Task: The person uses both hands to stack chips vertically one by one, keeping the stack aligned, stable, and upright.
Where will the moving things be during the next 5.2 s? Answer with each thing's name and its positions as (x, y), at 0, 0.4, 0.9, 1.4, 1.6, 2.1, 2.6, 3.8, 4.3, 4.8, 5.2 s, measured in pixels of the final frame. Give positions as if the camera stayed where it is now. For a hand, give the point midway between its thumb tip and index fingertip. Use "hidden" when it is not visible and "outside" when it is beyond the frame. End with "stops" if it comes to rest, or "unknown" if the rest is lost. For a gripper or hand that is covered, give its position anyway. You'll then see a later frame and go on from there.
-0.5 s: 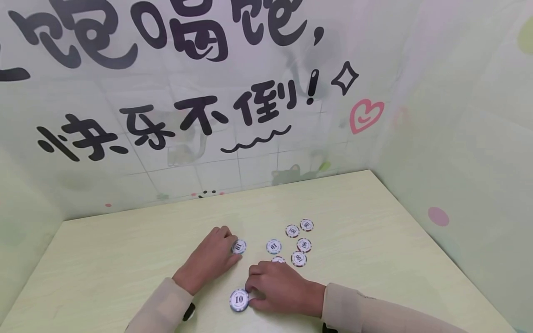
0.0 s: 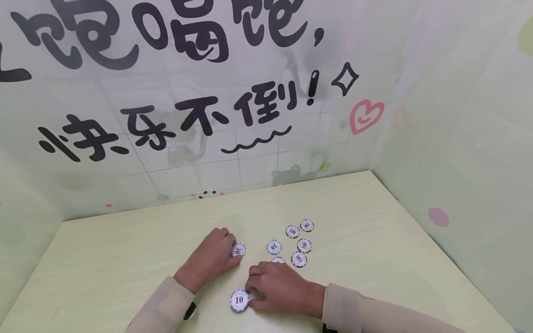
white and blue 10 poker chip: (238, 251) (237, 254) (236, 258) (236, 264) (237, 267) (236, 278) (237, 290) (238, 299) stops
left hand: (228, 251) (225, 255) (225, 260) (226, 266) (226, 269) (226, 280) (229, 293) (231, 301) (232, 302) (228, 304) (227, 305)
right hand: (241, 296) (241, 297) (242, 296) (242, 297) (242, 296) (242, 296) (243, 297) (242, 297) (242, 297) (242, 297) (252, 293)

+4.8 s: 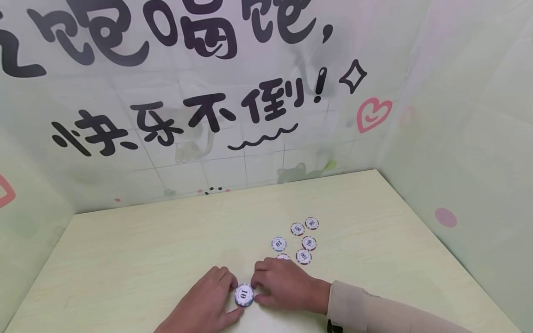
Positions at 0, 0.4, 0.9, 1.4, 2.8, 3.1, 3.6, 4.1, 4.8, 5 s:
white and red 100 poker chip: (303, 256) (303, 256) (303, 256) (303, 256) (303, 256) (303, 256) (301, 258) (289, 265) (278, 274) (275, 276)
right hand: (247, 292) (257, 289) (278, 275) (296, 261) (298, 257) (299, 257) (296, 260) (285, 266) (273, 274) (270, 277)

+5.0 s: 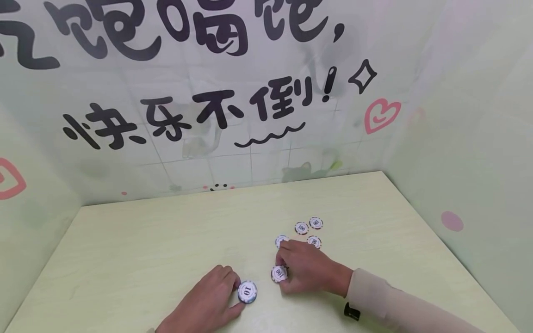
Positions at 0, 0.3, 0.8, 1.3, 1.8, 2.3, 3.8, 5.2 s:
white and red 100 poker chip: (279, 274) (275, 275) (267, 279) (258, 282) (250, 287) (247, 288) stops
right hand: (274, 275) (270, 276) (262, 279) (254, 283) (246, 287) (243, 290) (275, 242) (275, 243)

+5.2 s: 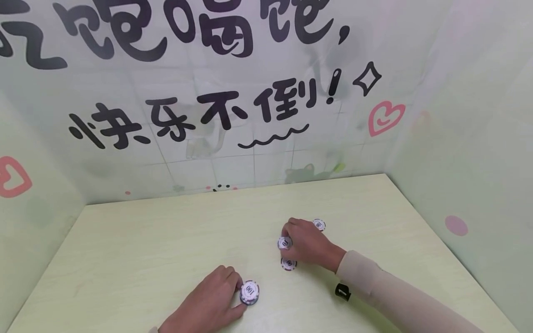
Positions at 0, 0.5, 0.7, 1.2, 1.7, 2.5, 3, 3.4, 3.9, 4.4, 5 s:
white and blue 10 poker chip: (284, 243) (283, 243) (282, 244) (280, 247) (277, 250) (272, 258) (267, 266) (260, 275) (252, 286) (249, 290) (249, 290)
right hand: (277, 244) (275, 243) (274, 245) (272, 248) (269, 252) (262, 259) (257, 267) (251, 276) (244, 287) (242, 291) (245, 283)

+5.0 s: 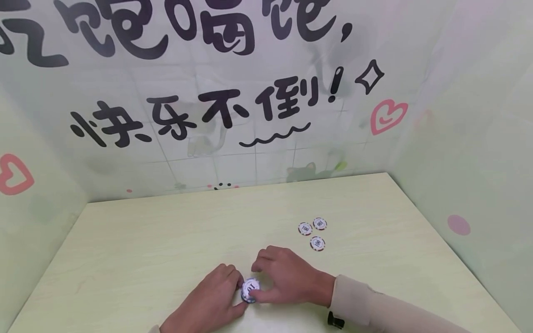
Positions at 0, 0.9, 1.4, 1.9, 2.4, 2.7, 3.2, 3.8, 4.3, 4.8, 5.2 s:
white and red 100 poker chip: (290, 262) (290, 261) (290, 262) (289, 262) (281, 265) (271, 271) (258, 281) (252, 287) stops
right hand: (246, 282) (282, 261) (283, 263) (283, 263) (273, 266) (264, 272) (252, 283) (246, 288) (245, 289) (260, 273) (289, 255)

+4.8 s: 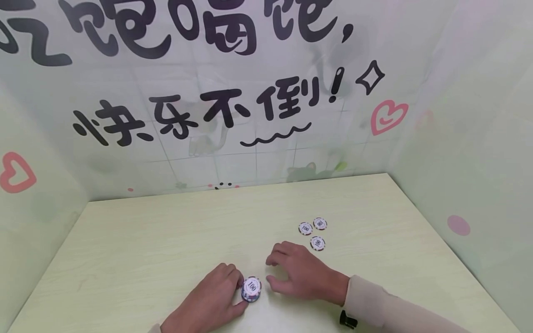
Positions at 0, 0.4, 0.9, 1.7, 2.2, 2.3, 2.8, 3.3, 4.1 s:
white and red 100 poker chip: (317, 242) (317, 242) (317, 242) (317, 243) (308, 247) (304, 248) (284, 261) (266, 272) (252, 284)
right hand: (261, 272) (289, 254) (307, 243) (308, 244) (299, 249) (296, 251) (275, 263) (257, 275) (243, 286)

